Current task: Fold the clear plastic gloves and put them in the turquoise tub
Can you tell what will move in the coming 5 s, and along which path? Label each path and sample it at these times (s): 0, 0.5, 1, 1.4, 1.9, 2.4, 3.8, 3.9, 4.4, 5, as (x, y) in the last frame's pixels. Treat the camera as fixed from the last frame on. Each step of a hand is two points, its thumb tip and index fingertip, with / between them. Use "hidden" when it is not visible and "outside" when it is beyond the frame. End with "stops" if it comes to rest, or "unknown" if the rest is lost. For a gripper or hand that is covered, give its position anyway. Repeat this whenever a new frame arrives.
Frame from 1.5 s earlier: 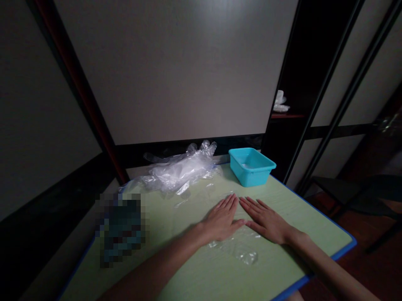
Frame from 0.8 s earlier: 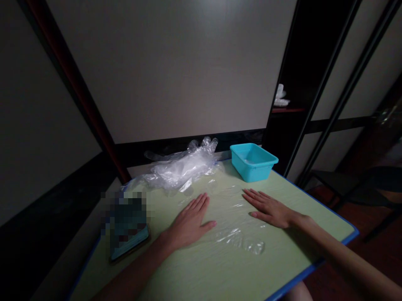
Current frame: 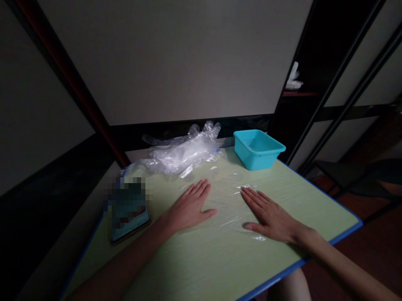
left hand: (214, 210)/(210, 185) (260, 214)/(249, 187) (234, 211)/(229, 188) (212, 212)/(207, 188) (226, 211)/(220, 187) stops

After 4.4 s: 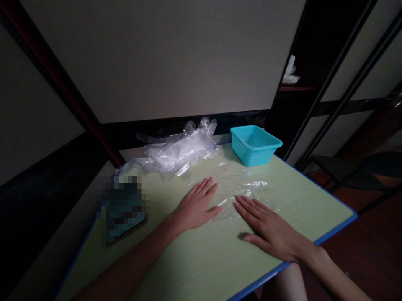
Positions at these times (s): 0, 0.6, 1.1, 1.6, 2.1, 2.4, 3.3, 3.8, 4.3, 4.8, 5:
clear plastic glove: (230, 198) (229, 200) (229, 203) (231, 201) (230, 198) (230, 198) (230, 199) (230, 201) (230, 201) (228, 203) (227, 206)
left hand: (221, 209)/(218, 186) (220, 211)/(219, 185) (214, 214)/(216, 187) (219, 220)/(226, 200) (238, 252)/(247, 219) (240, 259)/(247, 220) (240, 266)/(248, 223) (240, 271)/(248, 225) (232, 254)/(239, 234) (217, 211)/(221, 194) (218, 214)/(222, 196)
right hand: (245, 241)/(235, 206) (246, 244)/(231, 219) (253, 223)/(245, 198) (268, 206)/(262, 187) (264, 207)/(257, 189) (264, 207)/(258, 190) (251, 235)/(242, 204) unknown

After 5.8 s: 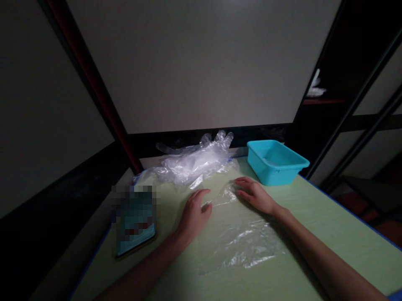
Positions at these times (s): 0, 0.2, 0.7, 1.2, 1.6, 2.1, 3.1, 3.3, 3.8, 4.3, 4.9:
clear plastic glove: (236, 231) (235, 232) (240, 233) (240, 235) (240, 236) (239, 236) (239, 231) (238, 229) (239, 218) (229, 185) (238, 209)
left hand: (208, 204)/(211, 193) (207, 207)/(210, 192) (211, 210)/(216, 196) (220, 219)/(228, 215) (220, 219)/(229, 209) (216, 214)/(224, 206) (214, 214)/(219, 207) (215, 213)/(219, 209) (209, 204)/(212, 205) (210, 191)/(212, 191) (215, 210)/(216, 215)
right hand: (237, 192)/(231, 186) (241, 187)/(237, 187) (252, 198)/(238, 186) (259, 207)/(243, 204) (249, 209)/(230, 203) (244, 207)/(233, 203) (260, 218)/(248, 210) (255, 212)/(251, 212) (249, 183)/(252, 185) (257, 188)/(260, 190) (277, 249)/(262, 242)

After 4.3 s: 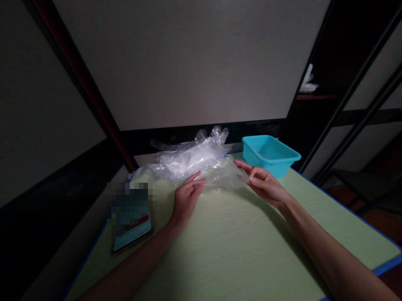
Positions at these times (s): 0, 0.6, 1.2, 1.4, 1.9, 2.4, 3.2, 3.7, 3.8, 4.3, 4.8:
clear plastic glove: (224, 178) (233, 200) (238, 213) (241, 215) (232, 206) (230, 205) (231, 214) stops
left hand: (205, 185)/(207, 184) (211, 203)/(212, 207) (226, 213)/(230, 199) (227, 226)/(230, 201) (218, 218)/(221, 196) (217, 216)/(221, 196) (222, 226)/(221, 196) unknown
right hand: (251, 180)/(253, 182) (270, 235)/(255, 230) (254, 170)/(255, 171) (255, 170)/(256, 172) (254, 170)/(253, 174) (251, 176)/(244, 172) unknown

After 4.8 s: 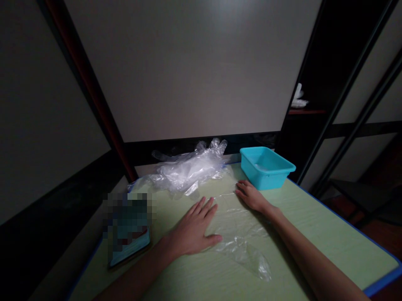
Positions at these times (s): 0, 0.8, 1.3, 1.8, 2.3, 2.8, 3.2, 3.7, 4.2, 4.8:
right hand: (236, 191)/(234, 190) (242, 187)/(237, 179) (251, 199)/(239, 196) (248, 197)/(242, 196) (244, 198)/(242, 197) (249, 200)/(248, 199) (248, 201)/(249, 199) (249, 201)/(249, 200) (233, 219)/(223, 206) (236, 260)/(232, 225)

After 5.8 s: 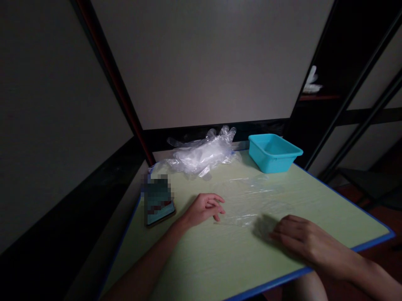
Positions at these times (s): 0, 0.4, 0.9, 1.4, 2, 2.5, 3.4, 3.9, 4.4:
clear plastic glove: (245, 205) (243, 199) (243, 199) (245, 197) (245, 195) (245, 196) (245, 195) (244, 216) (247, 232)
left hand: (225, 210)/(225, 204) (225, 208)/(224, 201) (223, 214)/(225, 202) (218, 212)/(224, 202) (251, 239)/(245, 207) unknown
right hand: (279, 242)/(269, 246) (262, 195)/(256, 187) (258, 200)/(250, 191) (248, 224)/(240, 196) (249, 226)/(242, 197) (251, 223)/(246, 194) (256, 211)/(251, 187) (252, 215)/(242, 196) (261, 212)/(246, 200)

